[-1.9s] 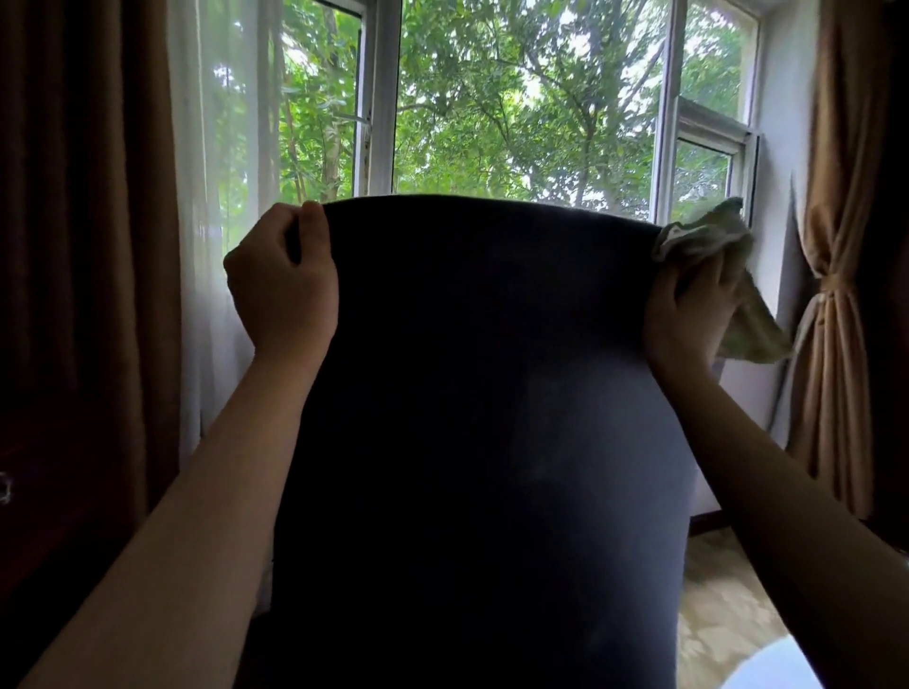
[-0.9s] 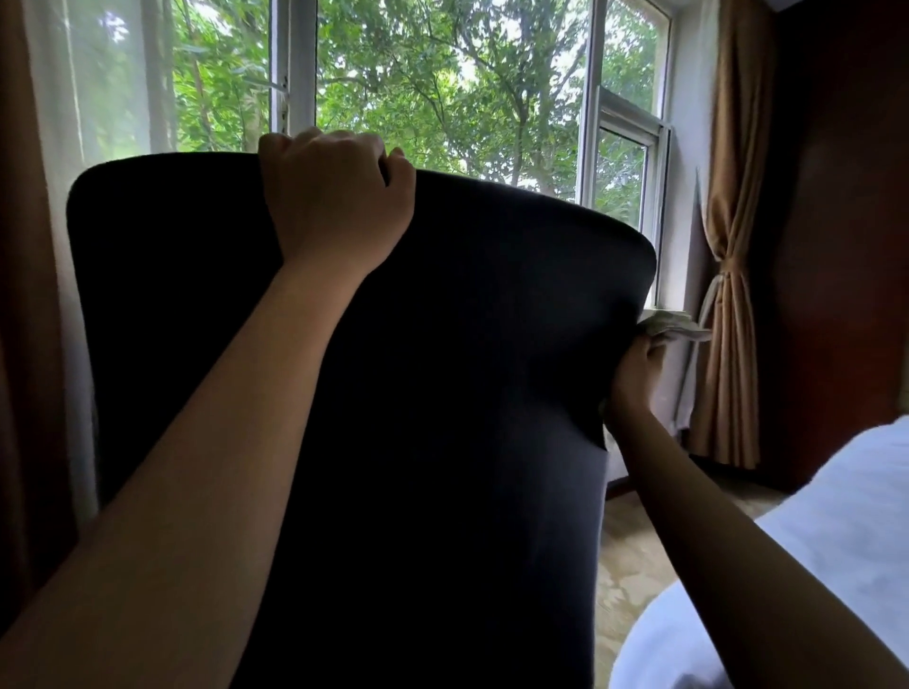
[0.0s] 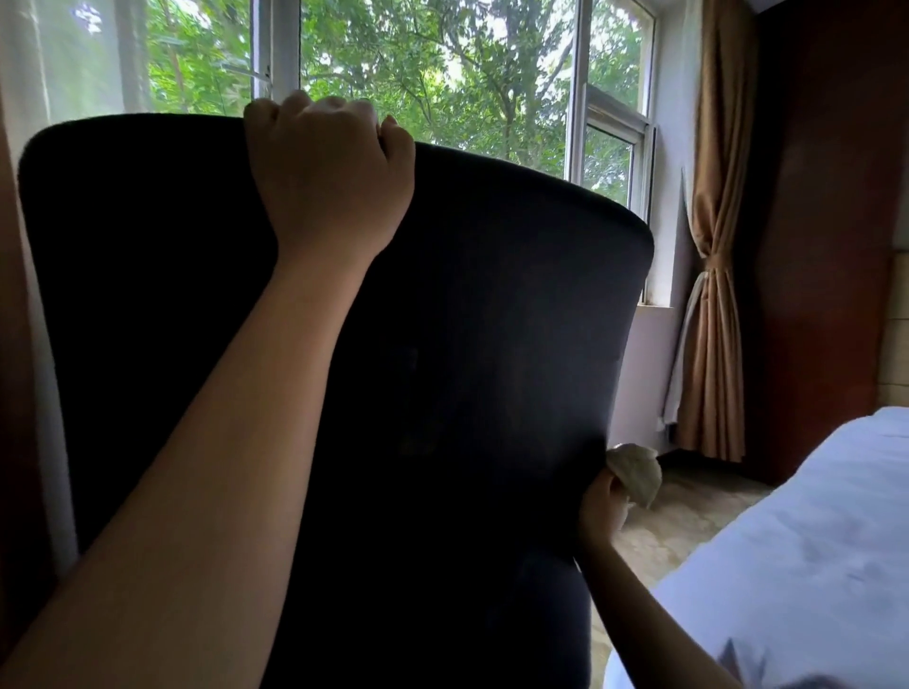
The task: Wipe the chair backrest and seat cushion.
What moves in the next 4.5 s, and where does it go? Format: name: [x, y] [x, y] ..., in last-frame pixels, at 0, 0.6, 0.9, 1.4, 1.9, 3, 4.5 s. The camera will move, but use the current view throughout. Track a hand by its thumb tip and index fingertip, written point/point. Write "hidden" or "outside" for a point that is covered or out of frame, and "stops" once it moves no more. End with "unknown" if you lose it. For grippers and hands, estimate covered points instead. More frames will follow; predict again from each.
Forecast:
pale green cleaning cloth: [635, 473] [657, 350] [630, 484] [674, 228] [616, 468] [635, 369] [585, 362]
black swivel office chair: [348, 419] [352, 416] [362, 408] [362, 414] [402, 402] [395, 421] [384, 420]
left hand: [387, 104]/[352, 120] [386, 104]/[356, 123] [414, 109]/[379, 123] [417, 113]/[378, 126] [460, 122]/[422, 138] [461, 129]/[432, 141] [463, 163]/[434, 129]
right hand: [613, 459]/[614, 465] [620, 341]/[619, 339] [615, 471]/[594, 477] [638, 229]/[648, 223] [596, 461]/[591, 466] [607, 345]/[613, 345] [540, 339]/[564, 337]

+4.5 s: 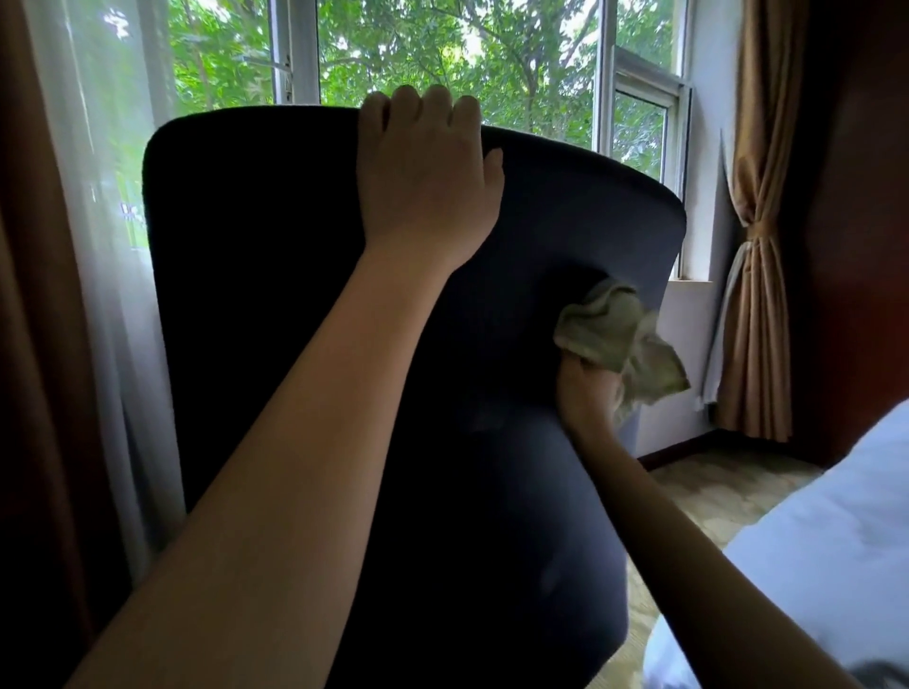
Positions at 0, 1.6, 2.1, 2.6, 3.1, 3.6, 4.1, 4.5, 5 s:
pale green cleaning cloth: [622, 341] [421, 407] [619, 387] [508, 417] [597, 381] [601, 397] [496, 383] [600, 367] [546, 407]
black swivel office chair: [419, 405] [478, 400] [465, 404] [471, 394] [478, 404] [480, 406] [477, 397] [470, 392] [470, 392]
left hand: [492, 138]/[460, 104] [401, 231]/[347, 223] [415, 227]/[363, 224] [427, 224]/[368, 223] [425, 227]/[379, 225] [427, 226]/[380, 227] [425, 225]/[378, 226] [418, 225]/[374, 227] [425, 222]/[377, 224]
right hand: [574, 319]/[599, 316] [387, 440]/[376, 403] [584, 382]/[578, 393] [475, 403]/[516, 380] [561, 380]/[566, 377] [574, 381]/[558, 389] [448, 420]/[456, 357] [559, 359]/[576, 346] [484, 400]/[500, 399]

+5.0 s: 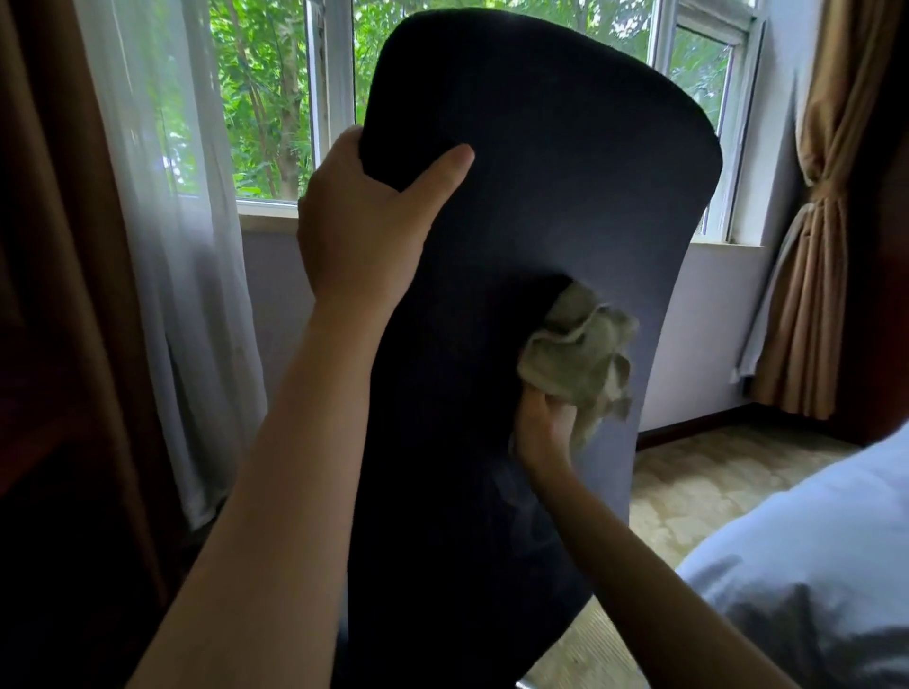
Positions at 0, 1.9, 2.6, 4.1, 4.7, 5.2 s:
pale green cleaning cloth: [579, 355] [538, 264] [466, 378] [440, 586] [476, 541] [554, 345]
black swivel office chair: [504, 327] [443, 342] [448, 327] [448, 351] [452, 347] [442, 352]
left hand: [467, 138]/[415, 143] [237, 392]/[237, 400] [237, 383]/[235, 406] [238, 384]/[238, 403] [243, 390]/[242, 405] [245, 391]/[247, 404]
right hand: [516, 344]/[531, 347] [474, 306]/[485, 256] [433, 387]/[455, 378] [446, 540]/[452, 516] [453, 568]/[437, 537] [527, 364]/[546, 319]

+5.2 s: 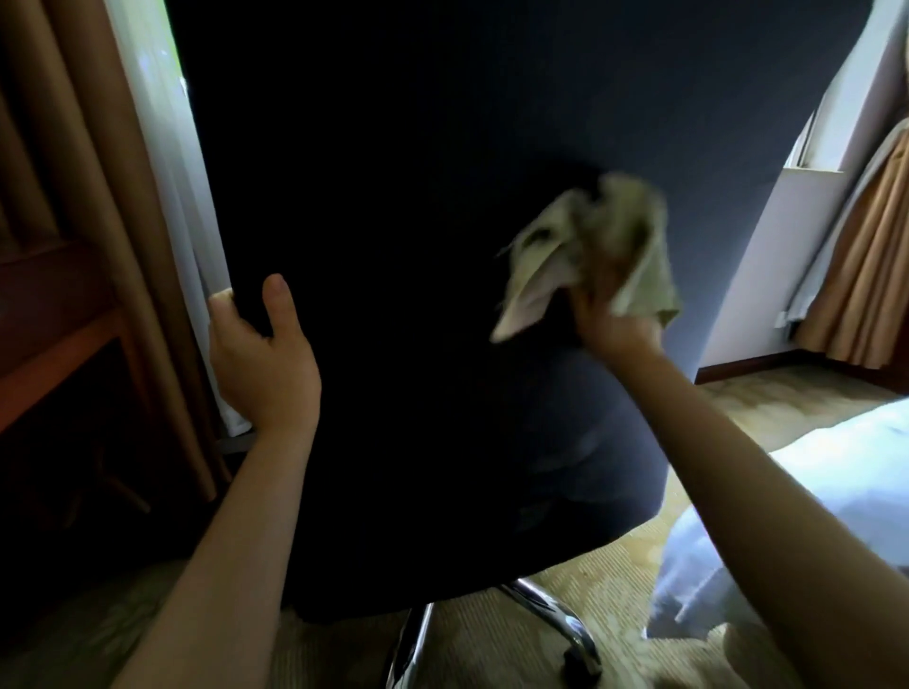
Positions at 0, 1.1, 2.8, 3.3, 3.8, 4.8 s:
pale green cleaning cloth: [594, 249] [724, 390] [632, 458] [599, 488] [565, 519] [586, 492]
black swivel office chair: [469, 249] [484, 244] [481, 274] [477, 275] [474, 288] [483, 286]
left hand: [260, 278]/[264, 295] [275, 281]/[269, 297] [304, 290]/[295, 300] [300, 288]/[299, 294] [304, 289]/[310, 310] [291, 295]/[294, 302]
right hand: [561, 266]/[586, 221] [681, 381]/[696, 386] [581, 435]/[583, 439] unknown

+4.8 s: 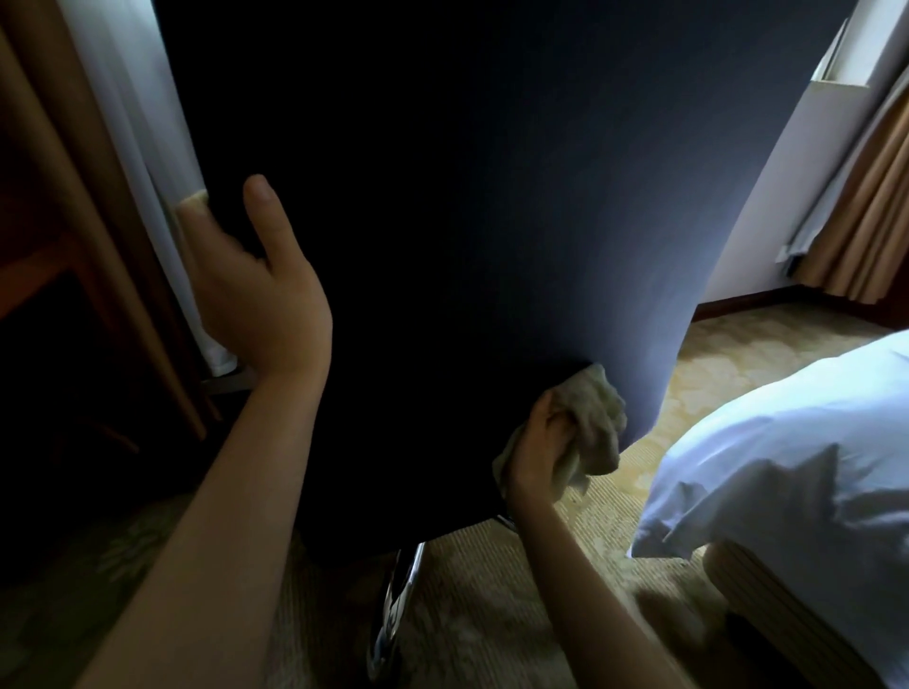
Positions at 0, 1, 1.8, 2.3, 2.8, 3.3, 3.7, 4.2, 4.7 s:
pale green cleaning cloth: [582, 423] [397, 374] [547, 177] [642, 111] [764, 6] outside outside [720, 330] [733, 222]
black swivel office chair: [476, 185] [458, 183] [464, 133] [461, 116] [455, 142] [450, 155] [454, 146] [458, 133] [462, 133]
left hand: [236, 189]/[245, 204] [235, 274]/[243, 300] [197, 278]/[212, 287] outside outside outside outside [452, 126]/[449, 14] [243, 218]/[140, 172]
right hand: [557, 393]/[563, 397] [382, 382]/[382, 396] [524, 176]/[521, 187] [617, 118]/[648, 56] [745, 12]/outside outside [562, 4]/[562, 10] [667, 287]/[650, 279] [683, 182]/[687, 194]

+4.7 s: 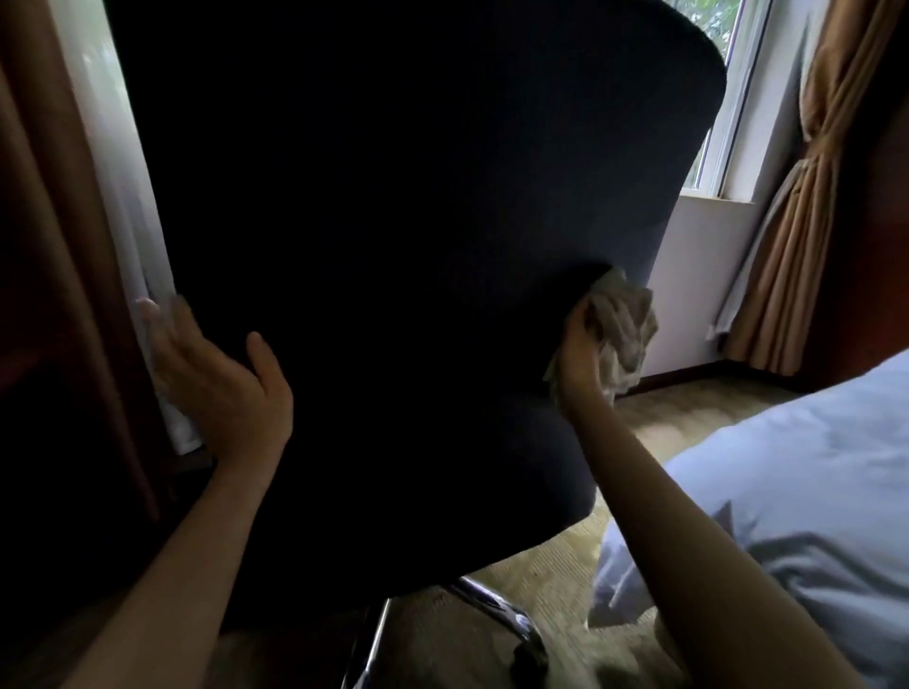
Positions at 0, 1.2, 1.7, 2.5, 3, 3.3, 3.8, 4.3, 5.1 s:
pale green cleaning cloth: [618, 327] hidden hidden [560, 305] [410, 343] [537, 171] [558, 215] [627, 137] [511, 135]
black swivel office chair: [412, 270] [444, 313] [463, 309] [447, 315] [451, 294] [441, 294] [459, 296] [444, 277] [390, 272]
left hand: [246, 331]/[172, 301] [364, 342]/[317, 354] [402, 354]/[353, 352] [402, 356]/[353, 355] [373, 360]/[337, 357] [375, 345]/[329, 356] [399, 356]/[347, 357] [321, 350]/[282, 350] [158, 330]/[163, 339]

